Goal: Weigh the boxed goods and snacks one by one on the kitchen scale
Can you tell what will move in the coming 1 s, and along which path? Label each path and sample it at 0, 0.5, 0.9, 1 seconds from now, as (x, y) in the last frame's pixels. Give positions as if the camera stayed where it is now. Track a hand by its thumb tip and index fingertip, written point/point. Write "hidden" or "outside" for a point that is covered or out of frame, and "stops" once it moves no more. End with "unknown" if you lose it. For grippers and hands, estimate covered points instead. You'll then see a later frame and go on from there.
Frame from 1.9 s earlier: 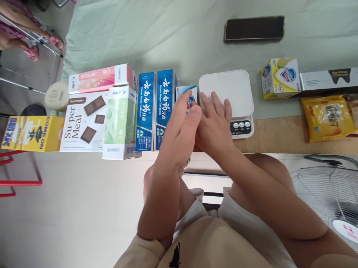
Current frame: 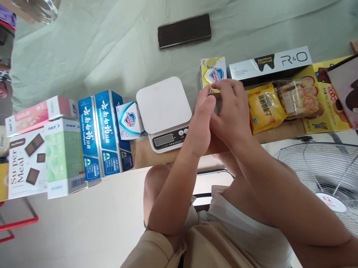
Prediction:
yellow Safeguard soap box: (214, 74) (210, 72) (206, 69) (186, 76)

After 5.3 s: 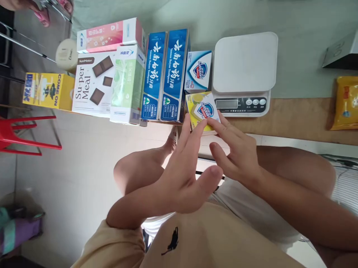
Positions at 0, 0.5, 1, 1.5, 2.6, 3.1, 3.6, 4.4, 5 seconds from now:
yellow Safeguard soap box: (202, 111) (194, 99) stops
yellow soap packet: (347, 103) (347, 103) (347, 103) (347, 103) outside (325, 65) (246, 61) (243, 64) (241, 52)
left hand: (212, 164)/(208, 115) (224, 149)/(219, 159) (205, 139)/(198, 149) (239, 126)/(226, 137) outside (322, 119)/(324, 76) (256, 75)/(259, 54) (263, 73)/(252, 63) (258, 62)/(252, 52)
right hand: (211, 142)/(203, 119) (206, 131)/(198, 123) (204, 122)/(202, 123) (230, 131)/(221, 116) (336, 110)/(339, 99) (302, 103)/(295, 94) (237, 89)/(233, 84) (244, 95)/(252, 69) (237, 87)/(243, 62)

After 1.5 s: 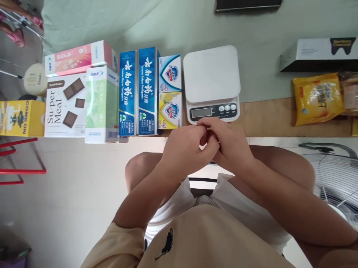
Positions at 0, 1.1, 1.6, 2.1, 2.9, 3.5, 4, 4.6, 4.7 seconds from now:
yellow soap packet: (318, 98) (322, 90) (270, 78) (208, 77) (208, 78) (203, 69) (170, 74) (169, 70) (169, 70)
left hand: (212, 136)/(201, 148) (325, 121)/(314, 92) (276, 125)/(272, 86) (210, 93)/(215, 72) (218, 90)/(213, 78) (206, 85)/(209, 71) (160, 72)/(164, 78) (186, 77)/(189, 93) (209, 85)/(209, 98)
right hand: (206, 141)/(196, 128) (295, 111)/(296, 101) (261, 110)/(254, 103) (206, 102)/(202, 97) (215, 105)/(216, 81) (205, 100)/(206, 77) (176, 95)/(175, 81) (201, 94)/(196, 86) (216, 98)/(210, 92)

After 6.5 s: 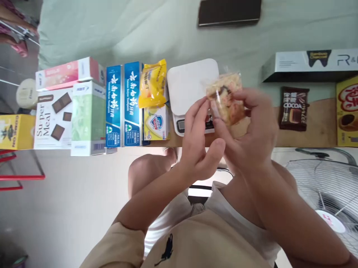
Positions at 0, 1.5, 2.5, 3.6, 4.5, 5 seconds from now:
yellow soap packet: (153, 84) (153, 84) (153, 85) (157, 74) (152, 84) (152, 84)
pastry in clear wrapper: (227, 99) (182, 90) (143, 131) hidden (152, 127) (152, 127)
brown cocoa snack packet: (294, 109) (294, 109) (294, 109) (294, 109) (285, 100) (260, 77)
left hand: (222, 145)/(218, 100) (187, 110)/(196, 90) (129, 110)/(136, 91) (167, 104)/(169, 79) (312, 118)/(291, 101) (296, 110)/(300, 81)
right hand: (215, 121)/(227, 98) (195, 118)/(193, 96) (157, 142)/(154, 126) (175, 132)/(170, 127) (271, 114)/(280, 99) (249, 106)/(259, 88)

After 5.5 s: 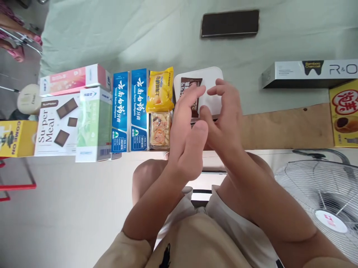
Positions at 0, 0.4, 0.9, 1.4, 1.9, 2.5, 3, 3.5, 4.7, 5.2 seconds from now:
brown cocoa snack packet: (191, 95) (186, 98) (186, 98) (193, 98) (196, 96) (155, 98) (141, 103) (150, 100) (165, 88) (161, 90)
left hand: (203, 120)/(204, 89) (220, 152)/(221, 164) (213, 145)/(218, 156) (212, 136)/(212, 120) (225, 137)/(218, 107) (104, 101)/(132, 87) (112, 100)/(131, 95) (146, 107)/(141, 100) (163, 95)/(166, 98) (151, 95)/(159, 97)
right hand: (206, 108)/(206, 96) (216, 107)/(217, 93) (211, 112)/(214, 99) (193, 119)/(188, 112) (201, 115)/(198, 102) (166, 120)/(156, 103) (167, 124)/(160, 114) (172, 126)/(166, 118) (171, 121)/(164, 105) (166, 121)/(164, 101)

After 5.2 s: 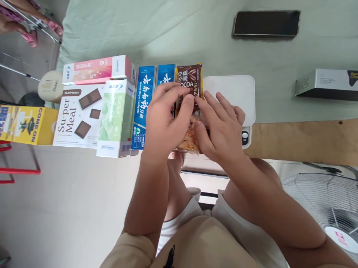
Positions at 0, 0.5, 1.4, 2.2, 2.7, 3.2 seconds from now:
silver and black R&O toothpaste box: (335, 83) (335, 83) (335, 83) (335, 83) (333, 77) (357, 56)
left hand: (194, 91)/(194, 94) (185, 87)/(191, 92) (174, 83)/(187, 91) outside (311, 95)/(330, 72) (335, 92)/(340, 87)
right hand: (197, 120)/(194, 99) (199, 120)/(194, 100) (201, 121)/(197, 101) (304, 112)/(298, 98) (350, 81)/(329, 79) (344, 90)/(351, 83)

